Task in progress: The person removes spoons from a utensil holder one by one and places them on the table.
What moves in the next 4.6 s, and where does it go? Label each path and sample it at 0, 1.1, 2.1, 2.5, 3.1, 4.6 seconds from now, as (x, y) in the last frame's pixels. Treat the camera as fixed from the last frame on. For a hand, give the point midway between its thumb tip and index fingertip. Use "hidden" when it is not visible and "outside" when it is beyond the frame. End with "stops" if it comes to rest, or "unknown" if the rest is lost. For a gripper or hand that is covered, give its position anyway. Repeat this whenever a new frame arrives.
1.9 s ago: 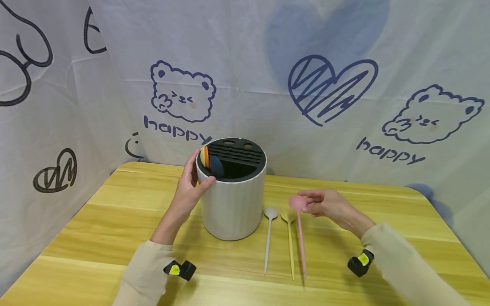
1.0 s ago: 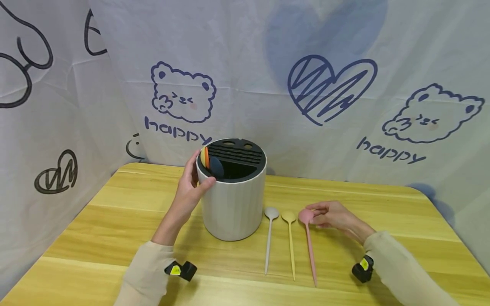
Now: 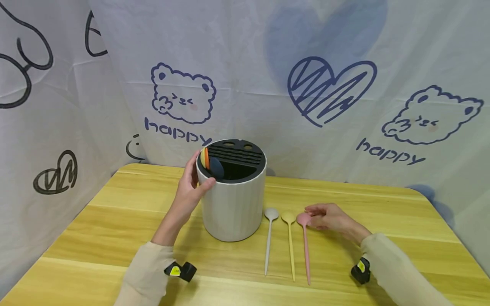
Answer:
right hand: (302, 213) (301, 187) (276, 162) (264, 157) (234, 161) (223, 165)

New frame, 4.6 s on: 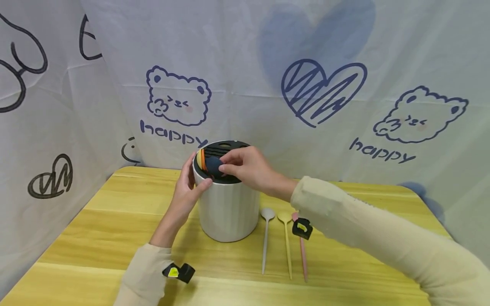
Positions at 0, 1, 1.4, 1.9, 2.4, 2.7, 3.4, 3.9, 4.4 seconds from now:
dark blue spoon: (214, 167) (223, 154) (223, 146) (226, 143) (231, 133) (238, 127) (252, 136) (261, 160) (272, 179)
right hand: (220, 166) (230, 149) (228, 136) (232, 125) (237, 107) (244, 95) (253, 108) (261, 133) (270, 152)

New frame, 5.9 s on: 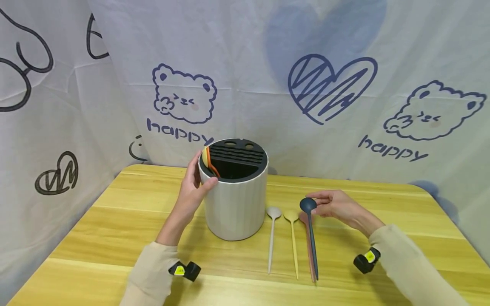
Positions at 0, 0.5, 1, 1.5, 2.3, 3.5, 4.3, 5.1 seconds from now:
dark blue spoon: (311, 231) (325, 237) (326, 239) (325, 242) stops
right hand: (305, 201) (316, 207) (318, 211) (317, 214) (318, 214) (302, 187) (257, 150) (222, 151)

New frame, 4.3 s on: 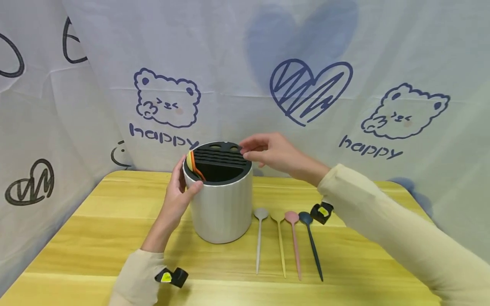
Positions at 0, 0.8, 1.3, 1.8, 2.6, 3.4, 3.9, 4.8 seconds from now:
orange spoon: (194, 165) (194, 165) (193, 161) (198, 155) (204, 160) (213, 151) (213, 140) (234, 125)
right hand: (241, 151) (206, 154) (193, 159) (197, 158) (206, 158) (216, 142) (217, 124) (240, 100)

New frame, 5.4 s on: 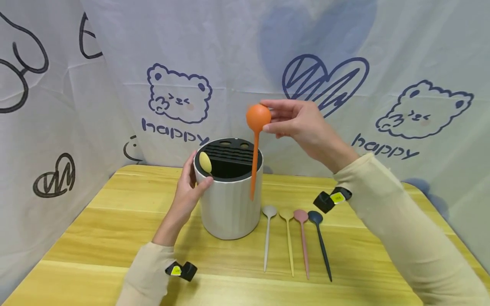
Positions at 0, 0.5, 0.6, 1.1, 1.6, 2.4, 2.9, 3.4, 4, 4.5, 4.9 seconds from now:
orange spoon: (256, 143) (264, 166) (268, 171) (279, 186) (295, 202) (327, 227) (334, 236) (338, 239) stops
right hand: (260, 118) (269, 140) (271, 143) (280, 163) (291, 180) (318, 199) (324, 206) (328, 211) stops

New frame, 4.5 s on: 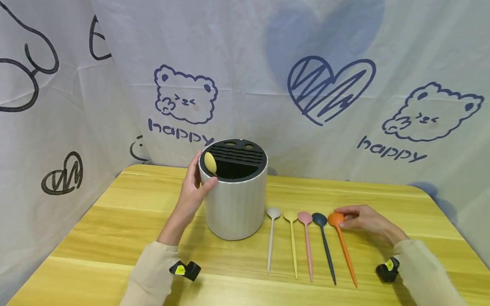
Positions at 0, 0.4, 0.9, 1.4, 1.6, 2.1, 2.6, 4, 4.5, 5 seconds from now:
right hand: (330, 214) (331, 214) (334, 205) (315, 196) (304, 187) (281, 171) (255, 157) (213, 162) (214, 162) (219, 155)

